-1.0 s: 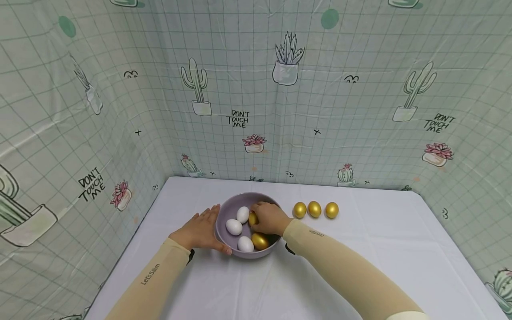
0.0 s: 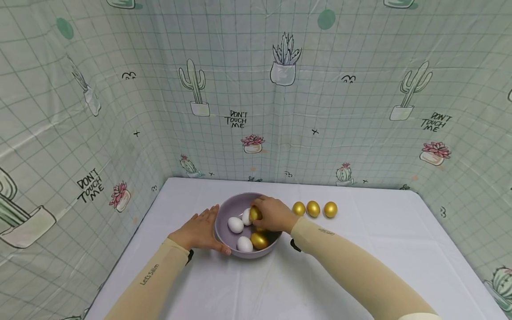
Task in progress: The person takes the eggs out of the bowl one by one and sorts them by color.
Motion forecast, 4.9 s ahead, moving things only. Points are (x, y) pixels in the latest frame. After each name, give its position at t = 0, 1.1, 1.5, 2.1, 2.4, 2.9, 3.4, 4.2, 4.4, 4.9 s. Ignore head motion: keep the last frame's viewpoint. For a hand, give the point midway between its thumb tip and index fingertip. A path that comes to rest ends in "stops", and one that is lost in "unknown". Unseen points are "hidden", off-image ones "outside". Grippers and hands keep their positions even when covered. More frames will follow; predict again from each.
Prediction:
golden egg: (255, 214) (271, 205) (281, 204) (307, 201) (318, 200) (329, 200) (338, 202) (346, 209) stops
right hand: (255, 212) (270, 206) (280, 204) (306, 202) (316, 201) (327, 200) (336, 202) (344, 207) stops

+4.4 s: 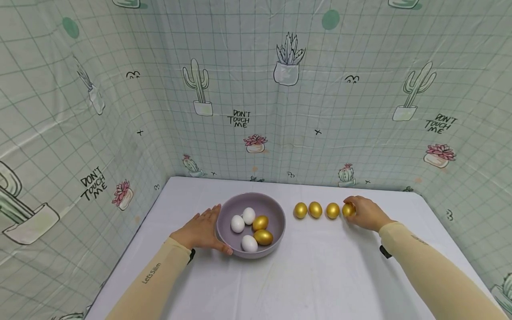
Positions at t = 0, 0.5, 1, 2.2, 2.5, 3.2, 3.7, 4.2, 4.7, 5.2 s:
right hand: (346, 209) (345, 211) (344, 211) (341, 198) (320, 195) (263, 208) (259, 213) (256, 220) stops

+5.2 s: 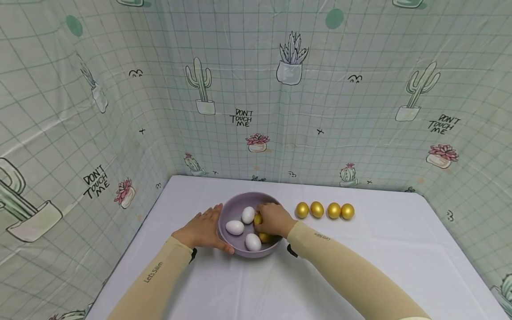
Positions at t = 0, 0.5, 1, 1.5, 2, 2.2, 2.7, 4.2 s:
golden egg: (258, 219) (260, 217) (261, 213) (264, 213) (268, 212) (271, 212) (280, 211) (330, 202)
right hand: (259, 220) (260, 216) (262, 212) (262, 211) (266, 211) (269, 211) (279, 211) (329, 203)

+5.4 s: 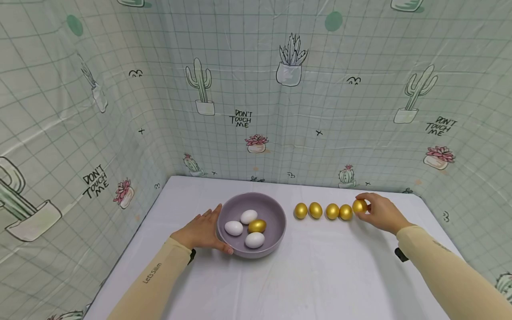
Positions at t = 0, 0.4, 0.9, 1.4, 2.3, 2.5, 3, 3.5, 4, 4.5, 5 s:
right hand: (357, 206) (358, 209) (357, 212) (355, 213) (355, 205) (348, 199) (309, 195) (271, 207) (256, 221) (256, 225) (257, 226)

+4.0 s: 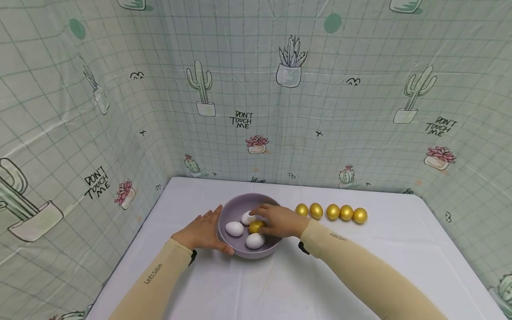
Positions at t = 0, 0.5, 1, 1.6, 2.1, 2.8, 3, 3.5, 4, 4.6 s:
golden egg: (256, 228) (255, 227) (255, 228) (255, 228) (256, 228) (257, 221) (259, 216) (274, 210) (294, 206) (322, 200)
right hand: (256, 221) (256, 226) (258, 226) (257, 227) (257, 228) (255, 220) (258, 216) (274, 209) (295, 206) (323, 201)

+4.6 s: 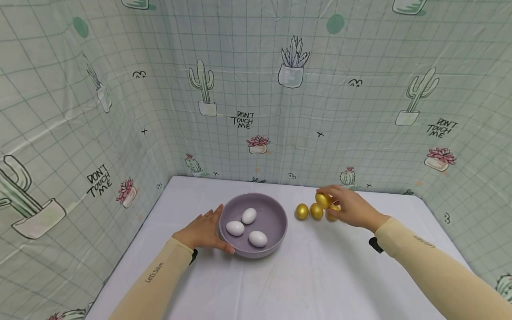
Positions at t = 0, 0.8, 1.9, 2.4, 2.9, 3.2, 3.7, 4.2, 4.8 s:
golden egg: (323, 200) (353, 201) (372, 210) (371, 217) stops
right hand: (323, 201) (352, 202) (370, 209) (370, 215) (371, 215) (371, 214) (354, 196) (307, 195) (268, 216)

